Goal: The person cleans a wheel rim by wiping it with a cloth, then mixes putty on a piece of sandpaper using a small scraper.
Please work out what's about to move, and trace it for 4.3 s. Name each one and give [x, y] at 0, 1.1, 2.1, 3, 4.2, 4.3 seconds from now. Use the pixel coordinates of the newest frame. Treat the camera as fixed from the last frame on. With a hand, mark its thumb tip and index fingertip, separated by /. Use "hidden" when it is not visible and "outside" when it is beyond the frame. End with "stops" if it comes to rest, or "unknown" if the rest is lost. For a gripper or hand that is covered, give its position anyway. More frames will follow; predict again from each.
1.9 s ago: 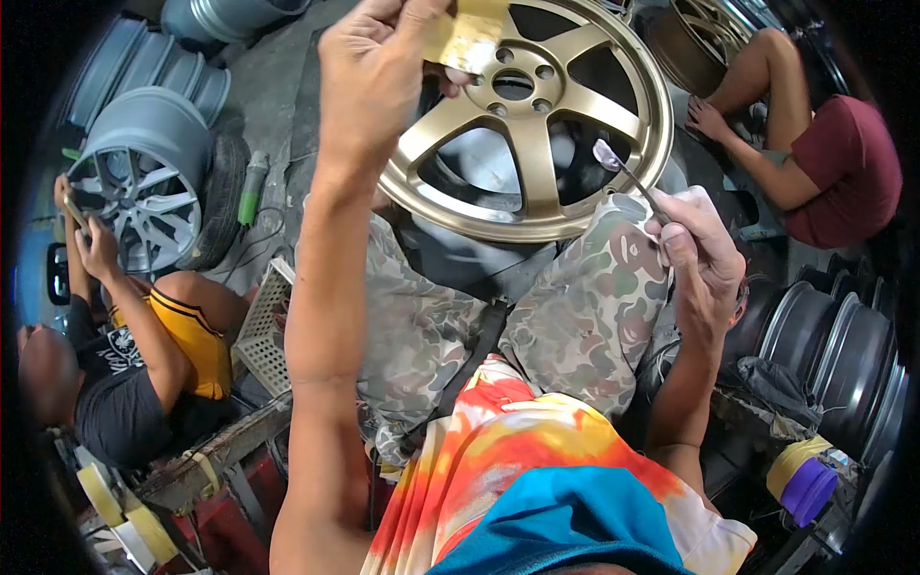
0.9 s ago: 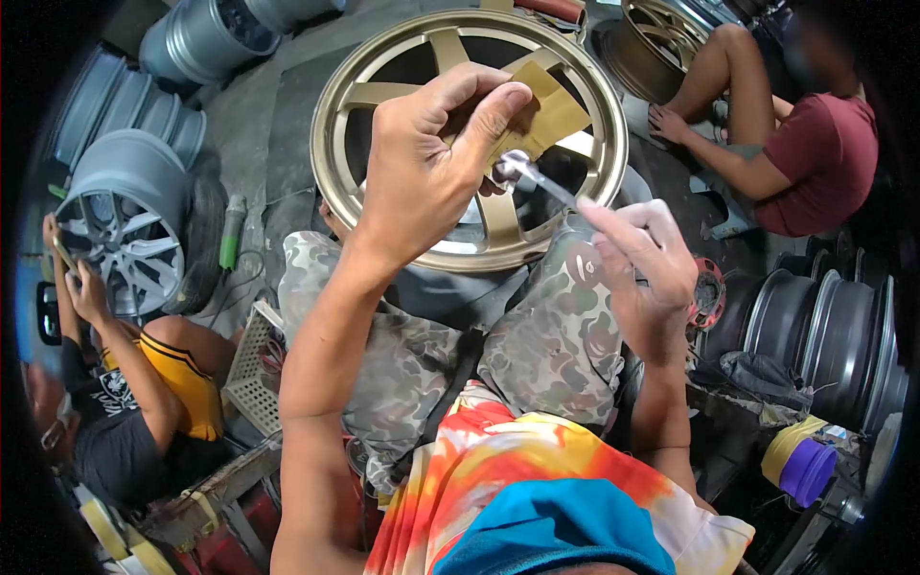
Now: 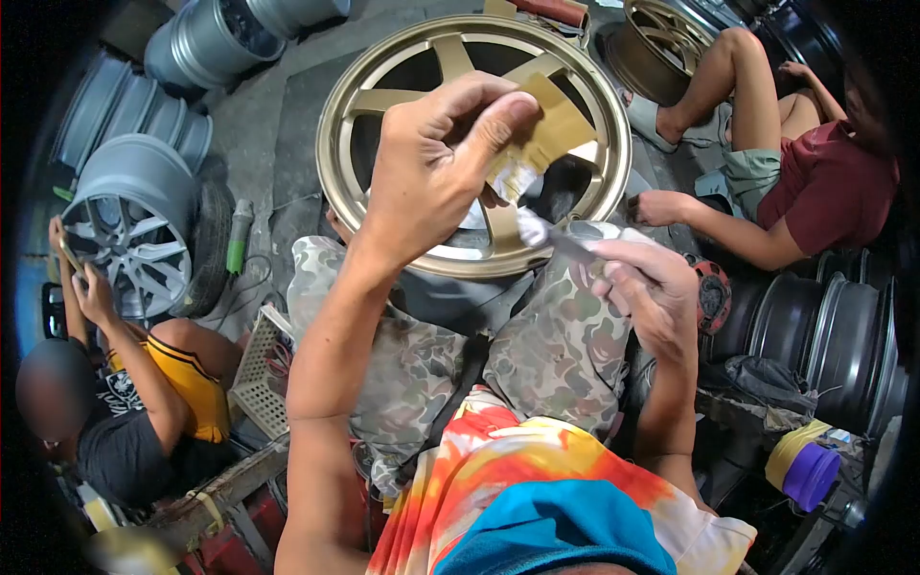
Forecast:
yellow sandpaper piece with putty: [540, 132] [558, 155] [524, 154] [515, 152] [722, 277] [713, 256]
small metal scraper: [569, 246] [652, 308] [654, 280] [616, 264] [722, 290] [740, 283]
red hardener tube: hidden [649, 265] hidden [632, 261] [752, 235] [740, 223]
round metal can lid: hidden [633, 283] [678, 280] stops
left hand: [531, 112]/[531, 109] [560, 123]/[569, 125] [516, 112]/[524, 122] [509, 114]/[515, 125] [721, 261]/[720, 250] [698, 242]/[719, 231]
right hand: [603, 265]/[587, 241] [645, 318]/[653, 329] [661, 298]/[666, 287] [615, 273]/[626, 275] [711, 296]/[721, 287] [736, 299]/[749, 285]

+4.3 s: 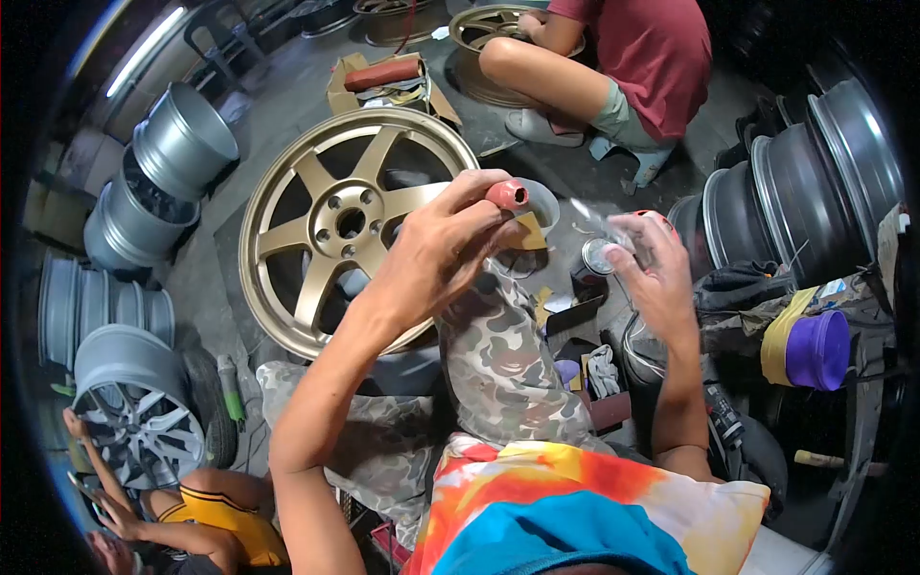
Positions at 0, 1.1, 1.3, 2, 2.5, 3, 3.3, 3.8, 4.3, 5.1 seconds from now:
yellow sandpaper piece with putty: [526, 231] hidden hidden [529, 240] [557, 246] [584, 252] [589, 277] [380, 204] [353, 236] [331, 249]
small metal scraper: [604, 227] [592, 207] [595, 208] [602, 216] [588, 223] [644, 207] [655, 208] [595, 233] [439, 226] [406, 246]
red hardener tube: [503, 194] [507, 176] [517, 163] [548, 203] [535, 184] [582, 206] [610, 223] [588, 256] hidden hidden
left hand: [503, 230]/[517, 206] [489, 218]/[524, 194] [496, 208]/[533, 180] [516, 224]/[535, 215] [508, 217]/[546, 201] [581, 231]/[574, 228] [598, 252]/[593, 261] [363, 178]/[381, 186] [338, 221]/[354, 215] [312, 236]/[331, 228]
right hand: [605, 245]/[618, 221] [602, 219]/[604, 206] [609, 216]/[602, 214] [642, 233]/[636, 217] [602, 228]/[589, 222] [611, 223]/[601, 211] [611, 226]/[603, 214] [588, 238]/[607, 234] [475, 233]/[448, 213] [444, 256]/[420, 236]

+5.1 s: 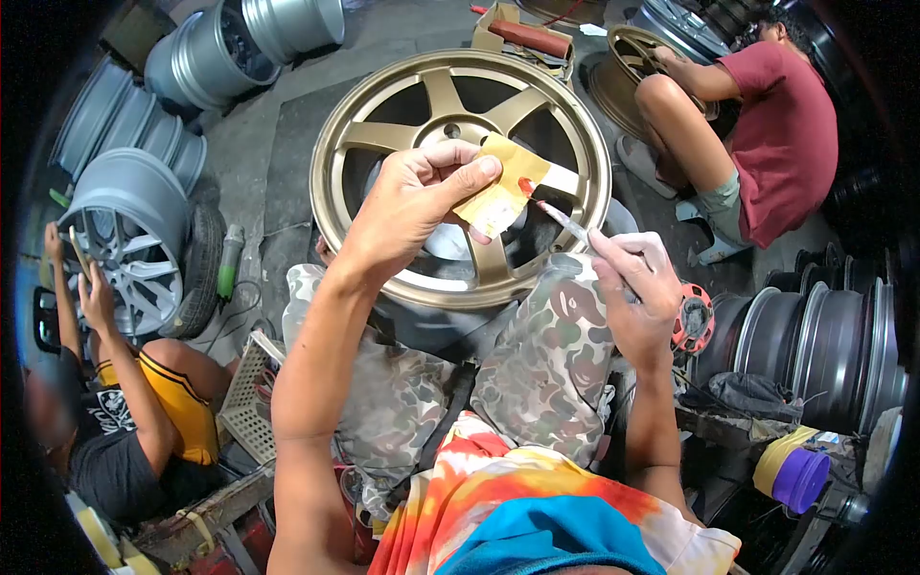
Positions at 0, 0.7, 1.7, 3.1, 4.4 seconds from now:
yellow sandpaper piece with putty: [502, 185] [500, 193] [388, 193] [428, 168] [439, 156]
small metal scraper: [571, 226] [556, 228] [522, 214] [501, 227] [495, 180]
left hand: [496, 161]/[507, 163] [502, 176]/[508, 169] [379, 175]/[389, 182] [420, 169]/[420, 163] [432, 157]/[436, 138]
right hand: [599, 256]/[597, 228] [580, 239]/[565, 228] [570, 232]/[550, 212] [526, 243]/[512, 231] [530, 214]/[511, 180]

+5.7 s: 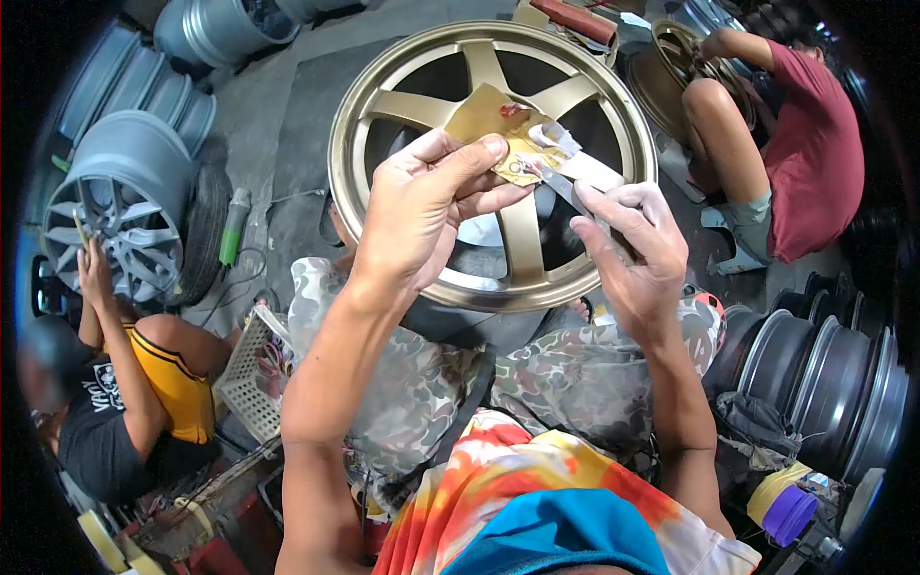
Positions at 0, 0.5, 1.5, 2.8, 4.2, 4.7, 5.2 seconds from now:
yellow sandpaper piece with putty: [509, 134] [516, 139] [498, 145] [491, 141] [501, 138] [512, 143] [503, 125]
small metal scraper: [566, 190] [567, 210] [607, 167] [540, 187] [568, 179] [543, 214] [559, 180]
right hand: [581, 223]/[582, 184] [590, 228]/[572, 210] [636, 199]/[633, 171] [591, 219]/[574, 187] [599, 207]/[588, 177] [571, 224]/[559, 202] [572, 211]/[574, 173]

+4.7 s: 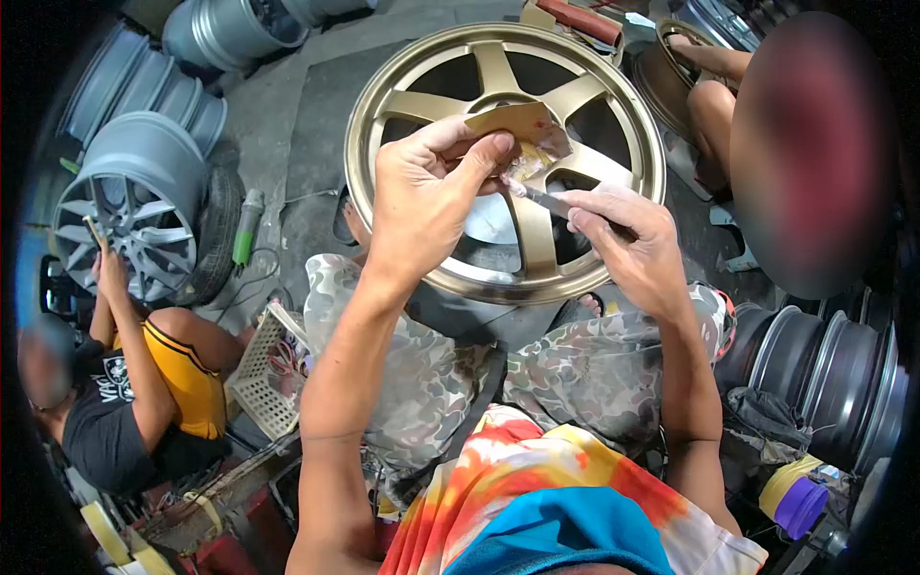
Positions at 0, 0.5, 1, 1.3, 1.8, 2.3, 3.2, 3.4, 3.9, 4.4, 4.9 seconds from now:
yellow sandpaper piece with putty: [523, 135] [514, 118] [503, 117] [507, 121] [512, 128] [513, 129] [510, 124] [522, 126] [497, 123] [528, 132] [510, 129]
small metal scraper: [553, 204] [568, 170] [548, 171] [546, 170] [563, 166] [581, 170] [576, 178] [580, 169] [566, 176] [573, 187] [594, 166]
left hand: [507, 138]/[513, 121] [499, 122]/[510, 115] [496, 120]/[501, 109] [496, 125]/[505, 109] [496, 127]/[506, 113] [501, 125]/[509, 111] [497, 128]/[503, 118] [509, 134]/[516, 120] [486, 129]/[490, 110] [513, 139]/[522, 126] [501, 134]/[506, 116]
right hand: [580, 213]/[569, 192] [581, 200]/[581, 163] [589, 202]/[578, 168] [585, 202]/[569, 169] [594, 197]/[585, 167] [607, 192]/[597, 169] [598, 203]/[585, 175] [591, 196]/[592, 162] [595, 208]/[591, 176] [591, 197]/[572, 186] [623, 186]/[619, 165]

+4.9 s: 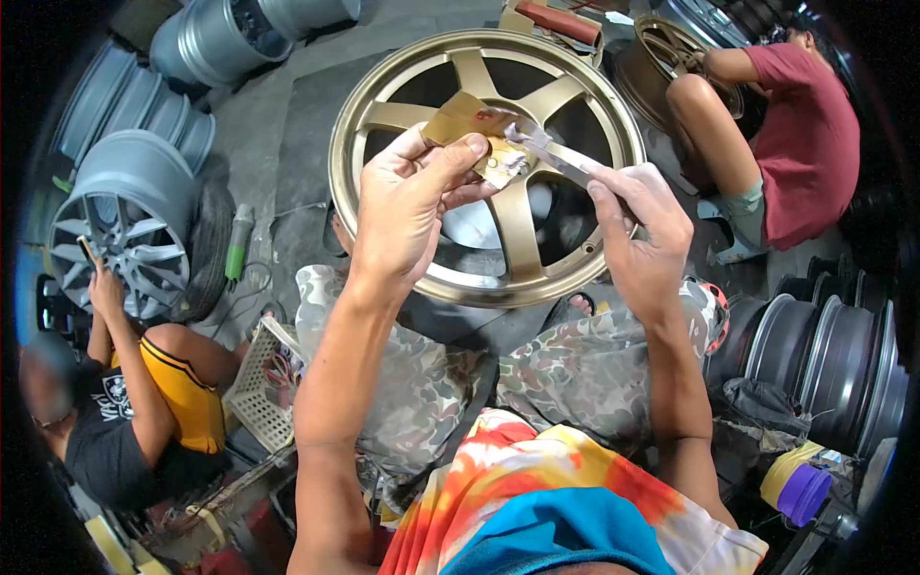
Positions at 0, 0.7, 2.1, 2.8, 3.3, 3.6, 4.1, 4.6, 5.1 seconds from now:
yellow sandpaper piece with putty: [483, 135] [478, 130] [498, 146] [484, 124] [493, 144] [500, 142] [471, 136] [485, 145] [501, 152]
small metal scraper: [568, 167] [553, 177] [536, 211] [557, 192] [560, 177] [551, 172] [547, 188] [541, 179] [540, 197]
left hand: [473, 141]/[479, 123] [468, 131]/[473, 125] [487, 145]/[492, 133] [469, 133]/[473, 117] [488, 149]/[492, 127] [490, 152]/[498, 133] [459, 137]/[466, 121] [476, 141]/[482, 125] [491, 151]/[493, 137]
right hand: [599, 184]/[593, 164] [584, 193]/[575, 171] [557, 215]/[546, 203] [579, 201]/[562, 189] [575, 196]/[570, 168] [566, 196]/[568, 167] [574, 212]/[572, 183] [573, 203]/[564, 179] [566, 208]/[558, 191]

